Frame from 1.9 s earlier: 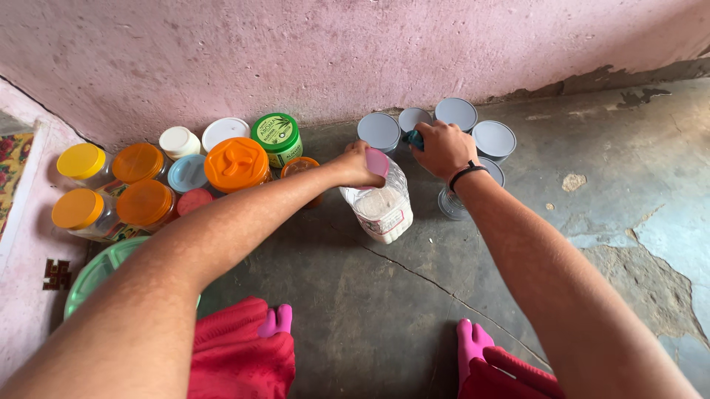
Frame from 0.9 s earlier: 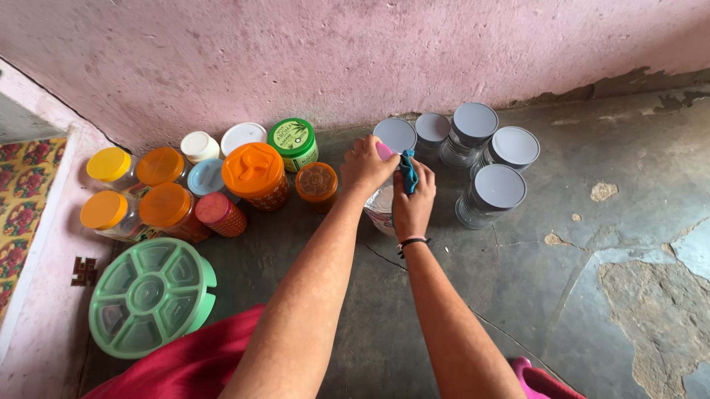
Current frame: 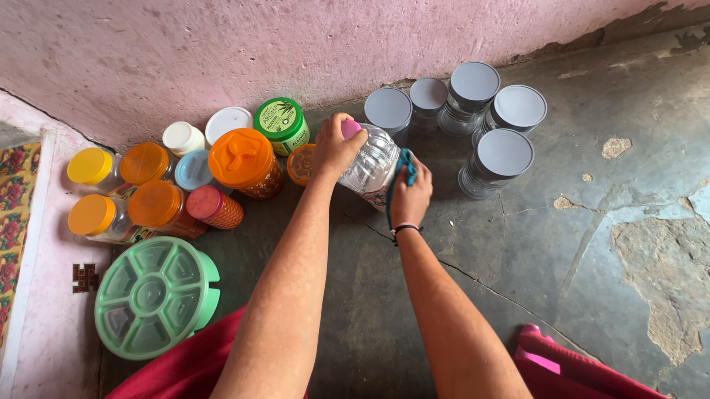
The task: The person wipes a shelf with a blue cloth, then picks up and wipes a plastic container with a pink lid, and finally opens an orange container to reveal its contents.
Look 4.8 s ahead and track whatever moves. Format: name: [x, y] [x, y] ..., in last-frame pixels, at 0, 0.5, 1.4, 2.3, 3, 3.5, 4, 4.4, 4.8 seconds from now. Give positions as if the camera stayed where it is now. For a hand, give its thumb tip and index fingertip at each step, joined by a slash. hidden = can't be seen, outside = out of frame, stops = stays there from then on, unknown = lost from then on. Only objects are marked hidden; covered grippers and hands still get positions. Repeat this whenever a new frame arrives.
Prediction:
clear plastic jar with pink lid: [372, 166] [376, 178] [381, 184] [363, 196] [381, 190] [361, 192] [353, 197] [356, 209] [359, 190]
blue cloth: [405, 170] [379, 146] [406, 139] [377, 160] [418, 224] [375, 134] [391, 180] [409, 231] [398, 200]
left hand: [366, 134]/[349, 119] [371, 137]/[359, 124] [390, 129]/[386, 125] [367, 138]/[336, 142] [386, 166]/[380, 141] [364, 136]/[357, 128] [345, 148]/[340, 150] [329, 153]/[325, 163] [346, 159]/[351, 150]
right hand: [406, 165]/[412, 153] [366, 144]/[372, 130] [398, 130]/[399, 128] [376, 159]/[375, 145] [430, 198]/[422, 203] [367, 132]/[369, 123] [391, 169]/[395, 179] [418, 205]/[409, 213] [392, 173]/[394, 162]

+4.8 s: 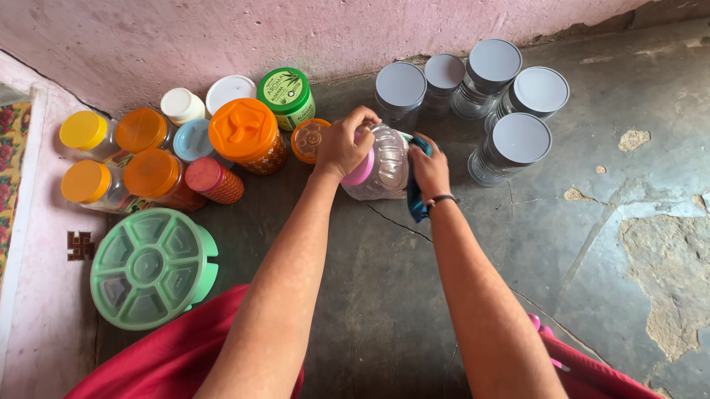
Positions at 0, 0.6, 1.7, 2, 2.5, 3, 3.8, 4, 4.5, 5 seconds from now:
clear plastic jar with pink lid: [379, 164] [389, 169] [396, 179] [402, 181] [406, 176] [418, 179] [408, 179] [409, 179] [408, 172] [414, 174]
blue cloth: [416, 177] [395, 122] [421, 141] [449, 180] [455, 201] [437, 131] [427, 141] [397, 143] [469, 191] [475, 209]
left hand: [369, 130]/[375, 121] [373, 125]/[369, 118] [390, 137]/[391, 126] [389, 143]/[392, 134] [392, 128]/[391, 123] [413, 126]/[400, 121] [399, 142]/[395, 134] [375, 139]/[372, 133] [379, 135]/[376, 132] [377, 134]/[376, 133]
right hand: [413, 149]/[416, 137] [387, 116]/[390, 115] [409, 128]/[414, 126] [445, 168]/[454, 171] [462, 176]/[463, 170] [433, 125]/[434, 117] [422, 138]/[424, 130] [387, 151]/[390, 138] [485, 172]/[491, 167] [465, 175]/[478, 190]

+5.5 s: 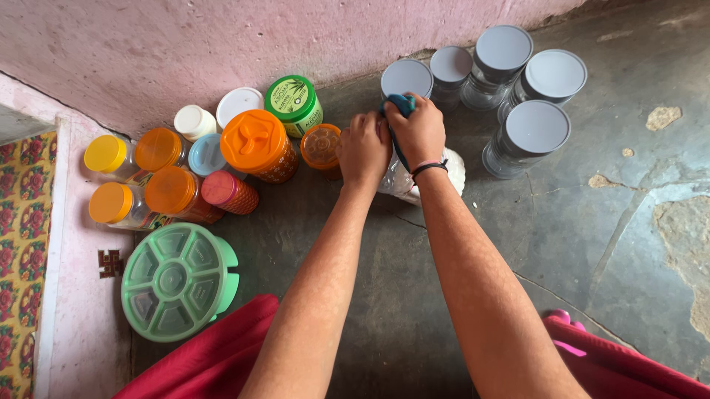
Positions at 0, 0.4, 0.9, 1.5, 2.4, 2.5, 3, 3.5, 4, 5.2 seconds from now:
clear plastic jar with pink lid: [406, 168] [399, 168] [410, 169] [414, 163] [392, 120] [373, 99] outside hidden hidden hidden
blue cloth: [399, 111] [439, 160] [459, 185] [444, 216] [409, 220] [402, 210] [207, 119] outside outside outside
left hand: [387, 123]/[380, 120] [365, 123]/[357, 112] [376, 179]/[396, 178] [379, 167]/[383, 162] [392, 178]/[360, 132] [377, 164]/[346, 117] [111, 34]/outside outside unknown
right hand: [389, 102]/[403, 99] [429, 137]/[439, 142] [451, 151]/[455, 161] [438, 187]/[445, 175] [380, 182]/[418, 146] [366, 166]/[406, 124] [92, 55]/outside outside outside outside

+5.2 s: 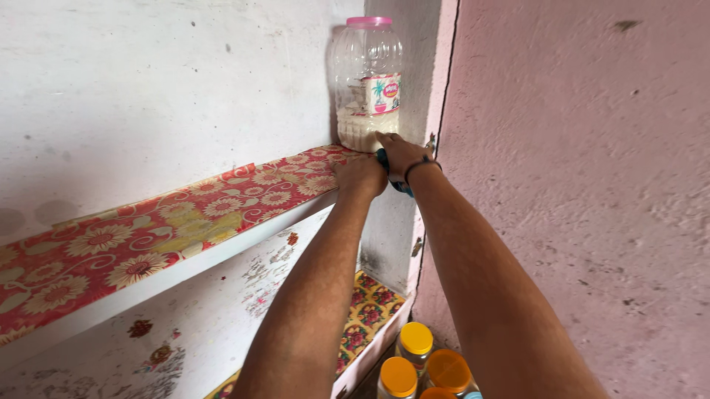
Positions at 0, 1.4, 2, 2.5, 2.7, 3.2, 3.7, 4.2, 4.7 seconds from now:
blue cloth: [390, 173] outside outside outside outside outside outside outside outside
left hand: [376, 171]/[371, 164] [565, 369]/[573, 341] outside outside/[471, 397] outside outside outside outside outside
right hand: [397, 168]/[382, 132] outside outside outside outside outside outside outside outside

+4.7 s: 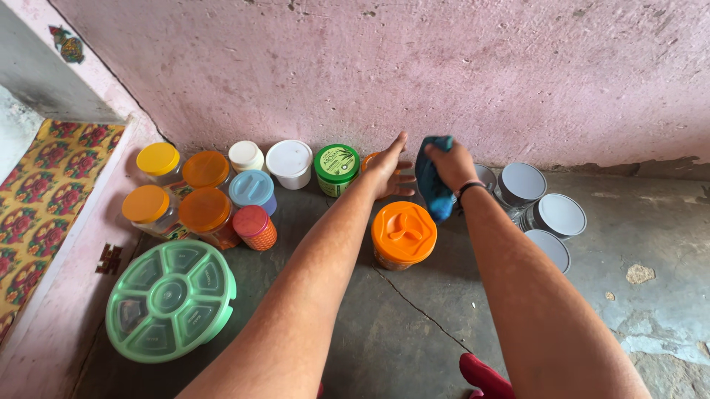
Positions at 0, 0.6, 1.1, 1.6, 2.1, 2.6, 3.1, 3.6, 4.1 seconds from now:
blue cloth: [434, 177] [409, 147] [412, 168] [420, 152] [422, 139] [423, 128] [400, 150] [402, 155] [404, 149]
left hand: [406, 136]/[408, 150] [411, 139]/[400, 124] [413, 145]/[381, 142] [434, 150]/[435, 149] [395, 117]/[401, 115] [387, 128]/[393, 129] [400, 115]/[403, 120] [415, 125]/[411, 129] [388, 107]/[377, 112]
right hand: [427, 147]/[432, 148] [430, 123]/[426, 130] [423, 149]/[432, 146] [436, 133]/[427, 124] [460, 137]/[450, 132] [446, 112]/[452, 112] [415, 118]/[410, 122] [423, 118]/[435, 115] [416, 122]/[417, 131]

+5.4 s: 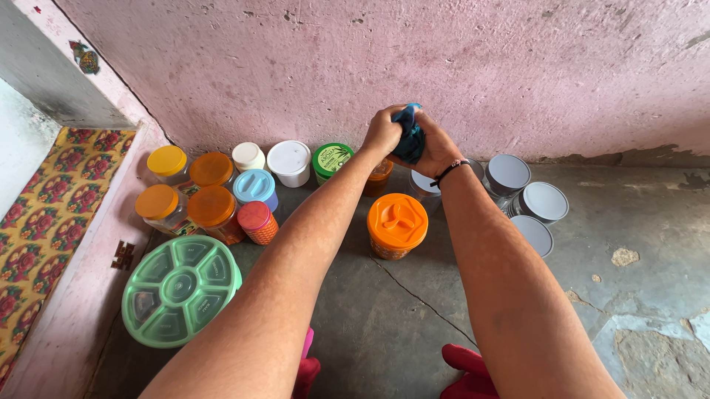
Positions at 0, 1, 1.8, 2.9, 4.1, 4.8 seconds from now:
blue cloth: [408, 133] [441, 144] [446, 175] [303, 208] stops
large orange lidded container: [396, 225] [396, 225] [396, 225] [396, 225] [429, 233] [450, 240]
left hand: [402, 124]/[415, 108] [435, 132]/[439, 127] [425, 189]/[420, 170] [299, 212]/[307, 205] [412, 248]/[412, 210] [431, 267]/[437, 209]
right hand: [420, 108]/[399, 116] [431, 166]/[436, 121] [445, 179]/[456, 161] [340, 211]/[336, 198] [413, 243]/[436, 198] [428, 242]/[453, 205]

